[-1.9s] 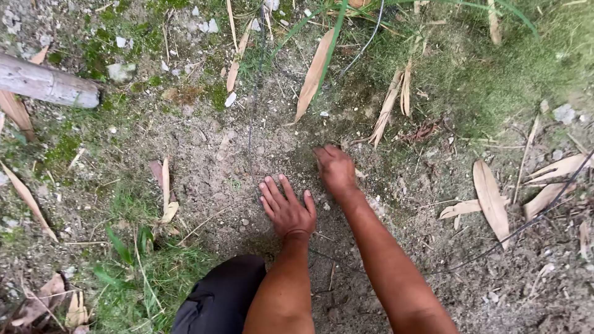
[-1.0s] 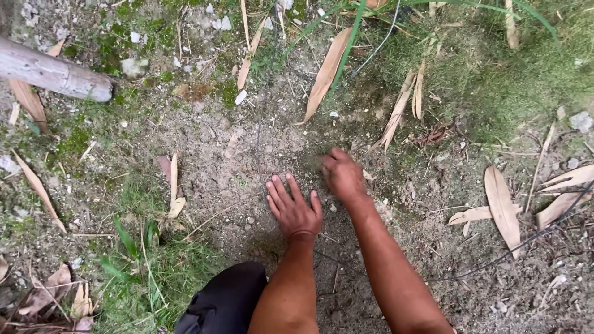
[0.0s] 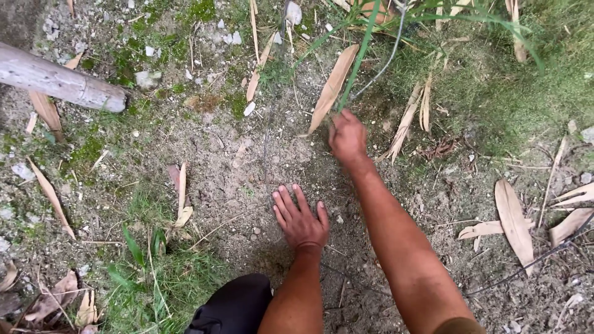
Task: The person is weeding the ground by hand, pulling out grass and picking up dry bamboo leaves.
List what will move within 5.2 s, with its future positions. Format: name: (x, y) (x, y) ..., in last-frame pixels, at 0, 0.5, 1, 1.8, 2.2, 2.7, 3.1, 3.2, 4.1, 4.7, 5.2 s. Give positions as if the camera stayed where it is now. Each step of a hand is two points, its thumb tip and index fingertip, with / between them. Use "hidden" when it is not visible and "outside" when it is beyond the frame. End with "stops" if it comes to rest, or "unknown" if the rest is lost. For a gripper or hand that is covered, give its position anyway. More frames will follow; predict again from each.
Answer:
clump of fine grass: (334, 121) (363, 165) (373, 130) (335, 113) (328, 134) (403, 156) (413, 160) (436, 167) (442, 162) (401, 164) (428, 169)
right hand: (334, 121)/(332, 114) (363, 157)/(362, 158) (365, 125)/(367, 123) (320, 117)/(336, 114) (321, 133)/(323, 127) (393, 156)/(412, 150) (408, 161)/(410, 157) (423, 166)/(425, 162) (430, 168)/(427, 163) (413, 171)/(403, 160) (488, 146)/(522, 140)

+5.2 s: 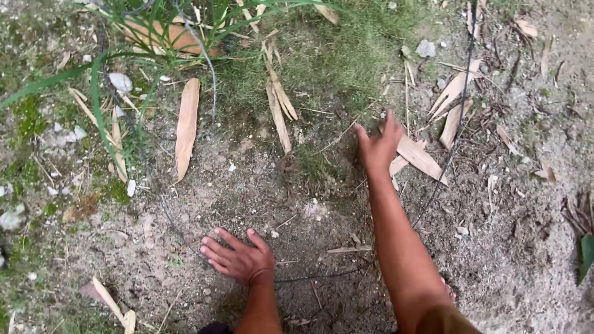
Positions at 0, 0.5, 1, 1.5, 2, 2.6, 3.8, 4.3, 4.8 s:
clump of fine grass: (316, 167) (316, 167) (316, 167) (316, 167) (316, 167) (316, 167) (241, 195) (244, 202) (244, 202)
broad dry bamboo leaf: (418, 157) (418, 157) (418, 157) (418, 157) (418, 157) (418, 157) (418, 157) (423, 155) (371, 146)
ragged dry bamboo leaf: (399, 164) (399, 164) (399, 164) (399, 164) (399, 164) (399, 164) (399, 164) (384, 169) (371, 174)
small tuft of grass: (364, 100) (370, 97) (363, 90) (365, 84) (362, 78) (359, 155) hidden hidden hidden
left hand: (248, 230)/(214, 229) (250, 230)/(217, 228) (252, 230)/(218, 228) (251, 229)/(218, 228) (251, 229)/(218, 227) (251, 228)/(218, 227) (252, 222)/(221, 218) (253, 225)/(220, 221) (254, 227)/(222, 223)
right hand: (358, 126)/(380, 110) (369, 88)/(368, 85) (361, 102)/(369, 71) (350, 83)/(356, 70) (357, 75)/(355, 87) (377, 149)/(368, 158) (256, 210)/(243, 198) (392, 128)/(418, 114) (396, 140)/(418, 120)

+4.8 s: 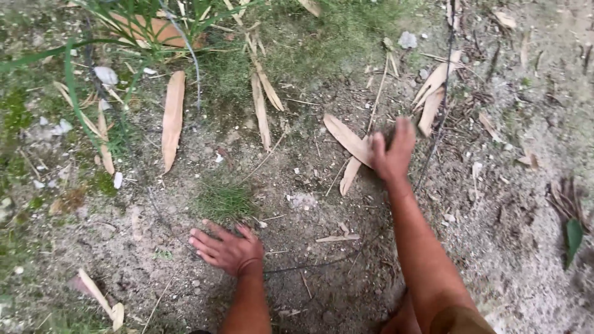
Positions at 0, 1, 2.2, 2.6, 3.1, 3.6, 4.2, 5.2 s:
clump of fine grass: (226, 199) (197, 209) (219, 212) (147, 185) (67, 326) outside hidden hidden
broad dry bamboo leaf: (353, 142) (234, 209) (209, 232) (143, 285) outside outside stops
ragged dry bamboo leaf: (353, 169) (289, 227) stops
thin dry stalk: (379, 93) (365, 98) stops
thin black cable: (381, 234) (381, 234) outside outside stops
narrow dry bamboo leaf: (96, 292) (96, 292) (96, 292) (96, 292) (96, 292) (96, 292) (37, 298) outside
long split bamboo leaf: (261, 111) (221, 121) (156, 171) stops
left hand: (235, 224)/(202, 220) (223, 227)/(187, 224) (118, 268)/(126, 256) outside outside outside outside outside
right hand: (377, 136)/(398, 117) (204, 222)/(188, 190) (231, 222)/(222, 215) (144, 213)/(147, 201) outside/(64, 322) outside (73, 330)/(62, 329) outside

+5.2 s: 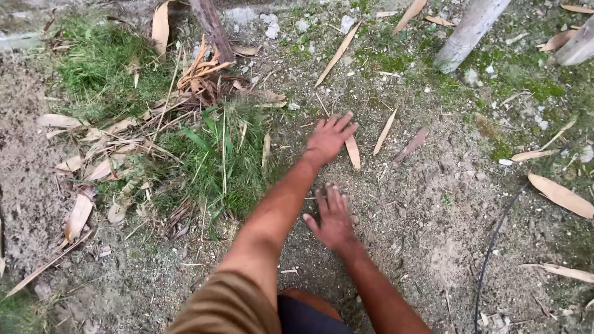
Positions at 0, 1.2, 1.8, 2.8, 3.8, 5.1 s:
left hand: (334, 138)/(353, 124) (366, 183)/(376, 178) (402, 202)/(420, 181) (393, 220)/(413, 201) (478, 308)/(482, 275) outside/(516, 305)
right hand: (306, 215)/(322, 189) (438, 244)/(456, 237) (417, 245)/(450, 255) (408, 265)/(440, 274) (519, 295)/(528, 284) outside

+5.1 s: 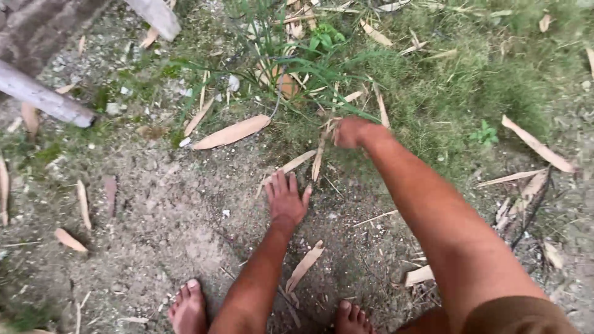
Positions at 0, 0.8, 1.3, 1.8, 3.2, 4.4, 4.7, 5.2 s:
bunch of fine green grass: hidden (370, 139) (367, 147) (355, 168) (337, 203) (335, 195) (335, 194) (333, 199)
left hand: (310, 190)/(291, 174) (305, 197)/(291, 177) (301, 192)/(289, 173) (299, 192)/(289, 173) (292, 192)/(285, 173) stops
right hand: (338, 138)/(339, 136) (348, 164)/(350, 140) (348, 154)/(369, 151) (352, 175)/(366, 183) (347, 176)/(375, 156) (333, 195)/(336, 209) (342, 187)/(338, 178) (358, 192)/(370, 198)

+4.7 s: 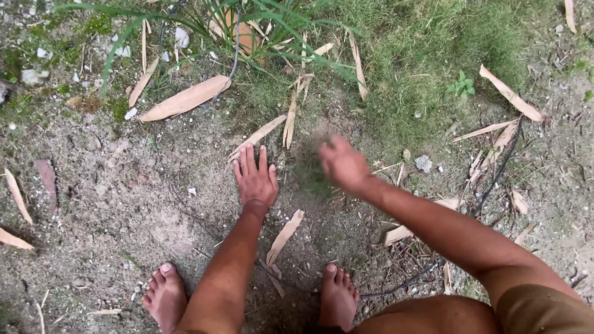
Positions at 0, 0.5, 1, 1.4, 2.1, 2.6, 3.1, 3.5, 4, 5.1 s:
folded dry bamboo leaf: (291, 121) (291, 121) (291, 121) (291, 121) (291, 121) (291, 121) (291, 121) (291, 121) (291, 121) (313, 125)
bunch of fine green grass: (316, 176) (313, 190) (313, 190) (325, 206) (321, 208) stops
left hand: (271, 166)/(261, 146) (270, 167)/(258, 148) (310, 162)/(301, 139) (318, 195)/(322, 184) (265, 160)/(242, 145) (265, 164)/(243, 148) (265, 162)/(245, 146) (266, 162)/(245, 145) (269, 150)/(246, 135) (271, 157)/(250, 141)
right hand: (325, 158)/(320, 148) (342, 160)/(355, 165) (323, 184)/(315, 179) (326, 161)/(336, 158) (319, 141)/(336, 122) (318, 119)/(315, 111) (352, 108)/(354, 115) (321, 95)/(351, 59) (336, 84)/(330, 70) (329, 134)/(325, 134)

